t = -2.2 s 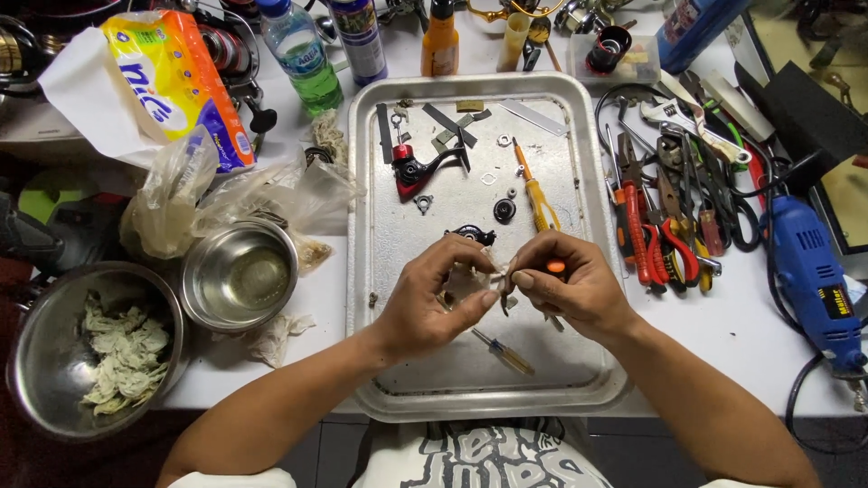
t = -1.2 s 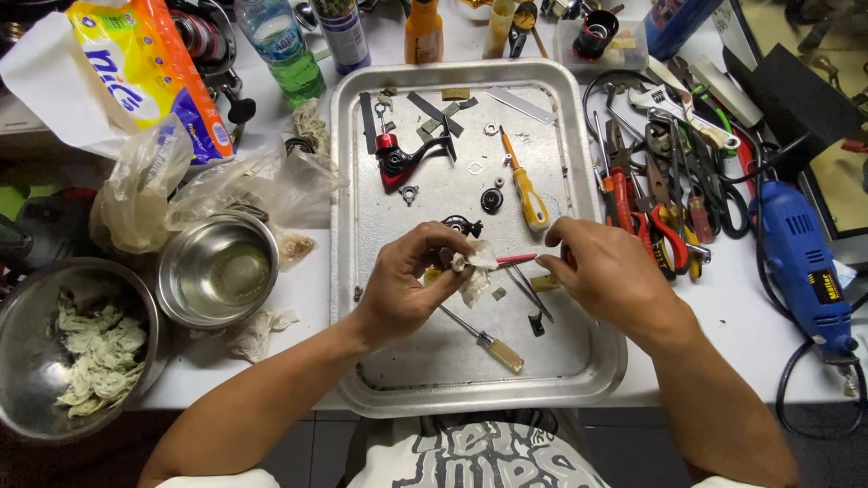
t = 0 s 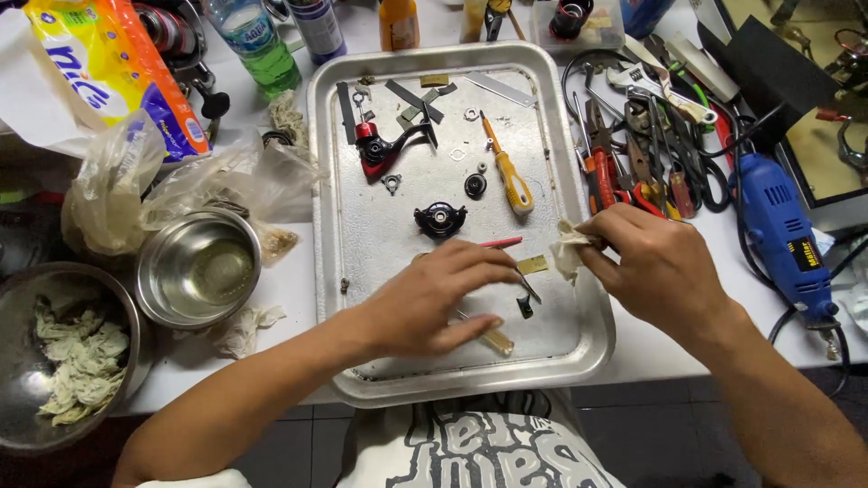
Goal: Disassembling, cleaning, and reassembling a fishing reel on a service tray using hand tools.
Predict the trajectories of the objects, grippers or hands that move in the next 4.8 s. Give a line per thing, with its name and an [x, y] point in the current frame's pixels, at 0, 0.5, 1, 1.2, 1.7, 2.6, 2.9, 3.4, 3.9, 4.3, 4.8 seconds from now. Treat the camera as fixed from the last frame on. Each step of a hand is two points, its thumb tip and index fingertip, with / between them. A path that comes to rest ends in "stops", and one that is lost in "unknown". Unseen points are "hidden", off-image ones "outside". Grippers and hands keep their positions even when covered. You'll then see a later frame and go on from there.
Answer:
crumpled white tissue: [568, 251] [544, 274] [565, 321] [598, 292] [595, 258] [572, 246] [498, 251] [498, 252] [491, 240] [510, 236] [507, 243]
small black plastic reel part: [525, 306] [525, 306] [525, 306] [525, 306] hidden hidden [478, 233] [470, 238] [458, 228] hidden hidden
stubby black and orange screwdriver: [606, 248] [618, 259] [629, 271] [634, 275] [641, 254] [624, 253] [537, 245] [518, 239] [523, 234] hidden hidden
left hand: [504, 318]/[518, 280] [519, 343]/[525, 294] [503, 317]/[516, 286] [512, 318]/[531, 281] [506, 350]/[531, 305] [517, 259]/[521, 252] [476, 234]/[480, 227] [468, 246]/[468, 231] [467, 248]/[466, 224] [479, 264]/[475, 225] [478, 258]/[483, 237]
right hand: [582, 246]/[587, 234] [558, 277]/[562, 273] [586, 303]/[555, 288] [597, 293]/[589, 276] [607, 254]/[591, 224] [579, 259]/[581, 229] [502, 254]/[489, 228] [489, 262]/[482, 236] [492, 248]/[475, 224] [502, 246]/[484, 234] [492, 241]/[498, 249]

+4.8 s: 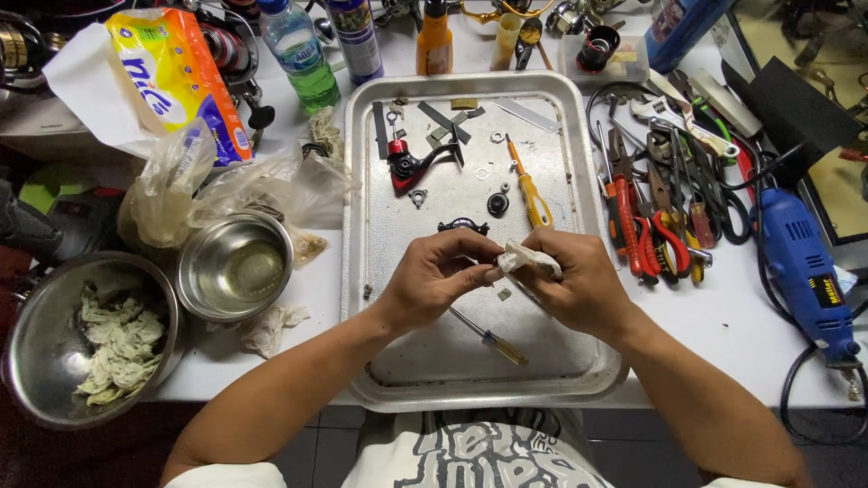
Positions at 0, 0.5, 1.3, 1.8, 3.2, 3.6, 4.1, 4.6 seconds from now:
crumpled white tissue: [526, 260] [521, 262] [544, 252] [513, 273] [528, 269] [530, 267] [530, 267] [517, 269]
stubby black and orange screwdriver: hidden hidden [571, 255] hidden hidden [558, 277] [559, 279] hidden
left hand: [498, 272]/[504, 252] [496, 272]/[503, 257] [491, 263]/[500, 251] [489, 257]/[489, 243] [498, 269]/[507, 255] [488, 258]/[496, 238] stops
right hand: [512, 257]/[518, 265] [507, 263]/[511, 267] [536, 256]/[531, 238] [494, 270]/[490, 255] [511, 266]/[513, 250] [504, 262]/[510, 249] [502, 262]/[507, 254] [508, 260]/[497, 253]

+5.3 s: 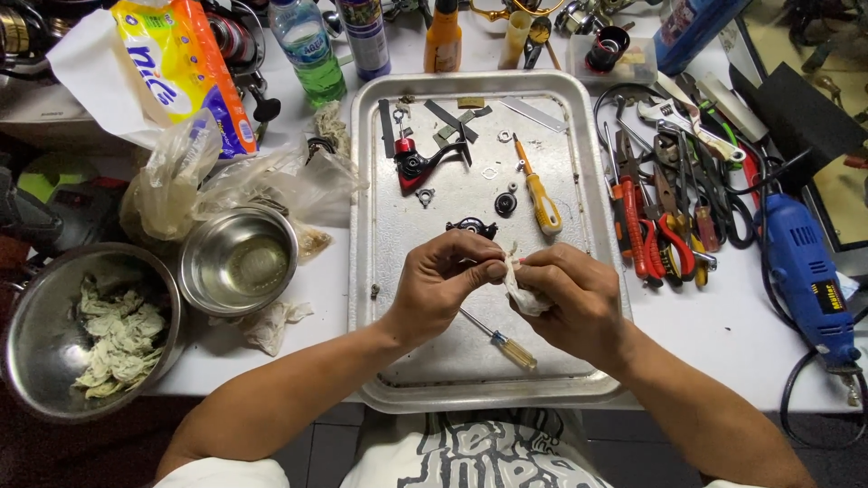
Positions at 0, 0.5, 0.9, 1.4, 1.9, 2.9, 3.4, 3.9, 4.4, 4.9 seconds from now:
crumpled white tissue: [522, 289] [550, 271] [535, 277] [537, 271] [542, 272] [538, 293] [553, 278] [556, 272] [536, 281] [548, 272]
small black plastic reel part: hidden hidden hidden hidden hidden hidden [514, 271] [517, 275] [500, 259] [506, 260]
left hand: [500, 264]/[498, 257] [494, 254]/[494, 242] [502, 268]/[506, 253] [505, 264]/[512, 243] [507, 273]/[513, 258] [512, 294]/[507, 199] [508, 279]/[498, 207] [508, 276]/[508, 224] [496, 268]/[496, 215] [497, 263]/[506, 246]
right hand: [504, 281]/[514, 280] [528, 270]/[531, 268] [510, 278]/[508, 272] [514, 267]/[517, 253] [522, 266]/[518, 257] [525, 282]/[512, 288] [530, 271]/[524, 264] [539, 270]/[521, 255] [520, 281]/[507, 262] [521, 268]/[520, 257]

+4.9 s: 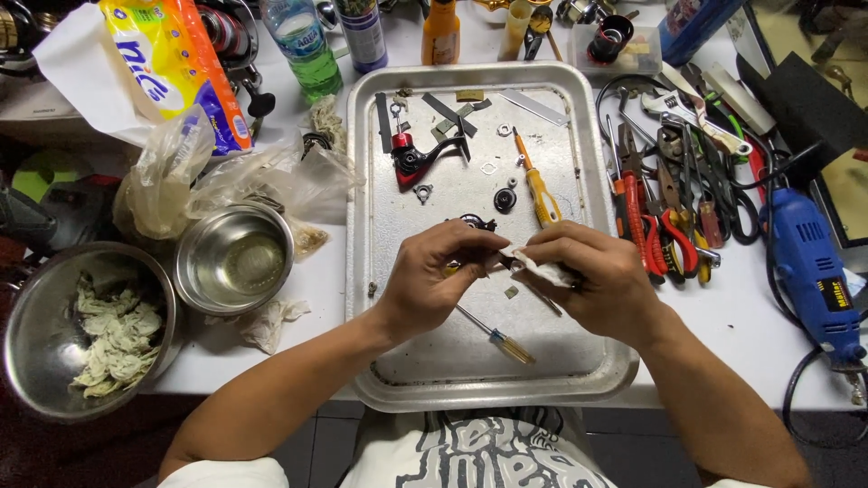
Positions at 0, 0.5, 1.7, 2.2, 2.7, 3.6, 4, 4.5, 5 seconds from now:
crumpled white tissue: [545, 271] [524, 277] [551, 254] [539, 261] [544, 331] [498, 309] stops
small black plastic reel part: [503, 259] [506, 252] [510, 251] [509, 258] [503, 237] [516, 271] [548, 234] [511, 252] [490, 209]
stubby black and orange screwdriver: hidden hidden hidden hidden [565, 296] [562, 277] [587, 242] [556, 264] [576, 210]
left hand: [494, 261]/[503, 244] [498, 256]/[500, 247] [498, 262]/[508, 253] [500, 263]/[510, 257] [493, 246]/[502, 249] [513, 282]/[508, 281] [480, 238]/[484, 250] [501, 256]/[497, 247] [485, 233]/[477, 218]
right hand: [518, 267]/[517, 256] [506, 274]/[507, 261] [531, 249]/[526, 231] [524, 253]/[521, 239] [534, 330]/[530, 314] [517, 278]/[503, 264] [541, 245]/[537, 224] [509, 261]/[502, 237] [509, 316]/[495, 301]

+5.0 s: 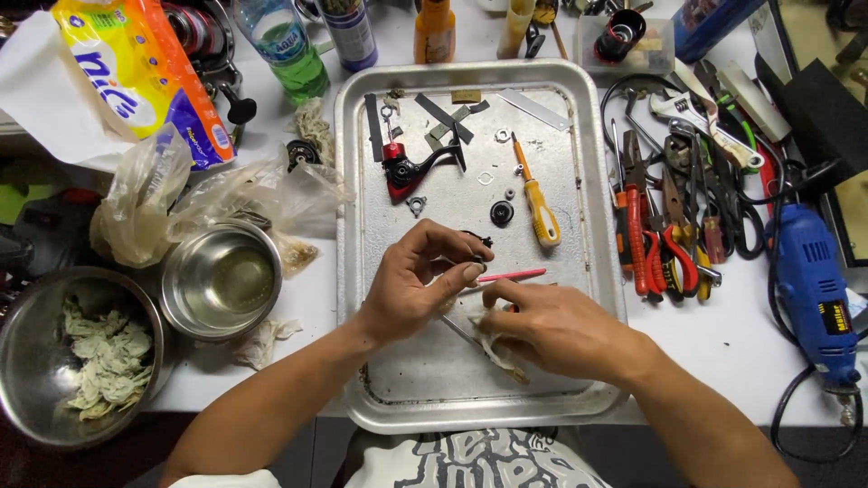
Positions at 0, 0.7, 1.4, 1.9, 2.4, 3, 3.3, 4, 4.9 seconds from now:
crumpled white tissue: [495, 339] [538, 173] [499, 161] [512, 169] [504, 159] [519, 171] [536, 167] [582, 55] [556, 87]
small black plastic reel part: [484, 244] [510, 156] hidden hidden hidden hidden [518, 136] [538, 48] [528, 61]
stubby black and orange screwdriver: [574, 256] [620, 163] [574, 129] [583, 133] [568, 132] [578, 145] [604, 126] [652, 63] [602, 79]
left hand: [479, 270]/[470, 252] [502, 161]/[504, 146] [496, 123]/[497, 124] [504, 159]/[516, 135] [492, 136]/[498, 114] [509, 152]/[509, 130] [512, 154]/[520, 121] [520, 74]/[528, 32] [527, 72]/[536, 27]
right hand: [503, 342]/[489, 328] [549, 173]/[554, 148] [507, 145]/[528, 137] [521, 144]/[522, 141] [512, 131]/[504, 129] [524, 150]/[512, 142] [543, 123]/[528, 141] [573, 50]/[565, 61] [553, 62]/[535, 86]

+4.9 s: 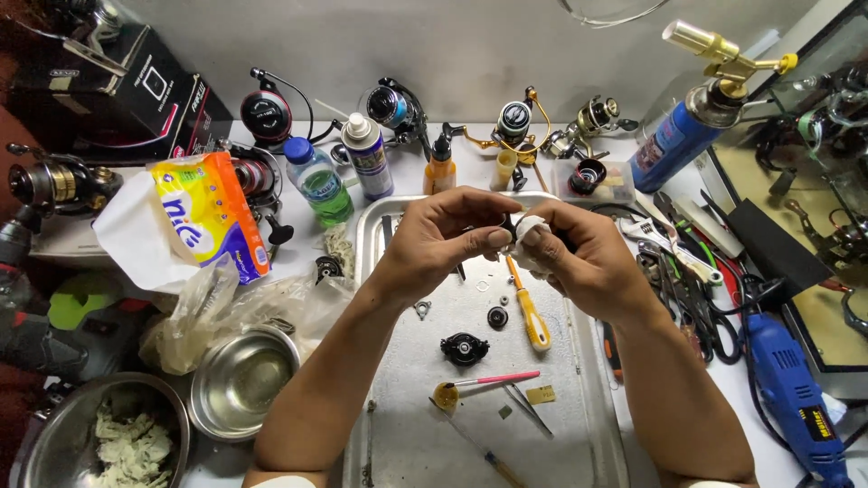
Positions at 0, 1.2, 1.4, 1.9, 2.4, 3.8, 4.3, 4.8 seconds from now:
crumpled white tissue: [532, 240] [528, 248] [532, 249] [538, 254] [559, 227] [554, 271] [541, 263] [528, 255]
small black plastic reel part: [509, 228] hidden hidden hidden [511, 222] [523, 262] [516, 249] hidden
stubby black and orange screwdriver: [564, 239] [567, 236] [568, 238] [577, 244] [597, 218] [585, 251] [572, 245] [560, 244]
left hand: [508, 237]/[513, 205] [508, 245]/[525, 226] [507, 254]/[523, 230] [509, 259]/[522, 242] [502, 238]/[512, 214] [515, 267]/[520, 258] [516, 258]/[522, 233] [510, 248]/[516, 229]
right hand: [527, 226]/[516, 240] [528, 239]/[533, 223] [531, 242]/[530, 228] [530, 250]/[531, 243] [555, 213]/[552, 214] [542, 256]/[536, 271] [532, 256]/[527, 263] [521, 241]/[520, 255]

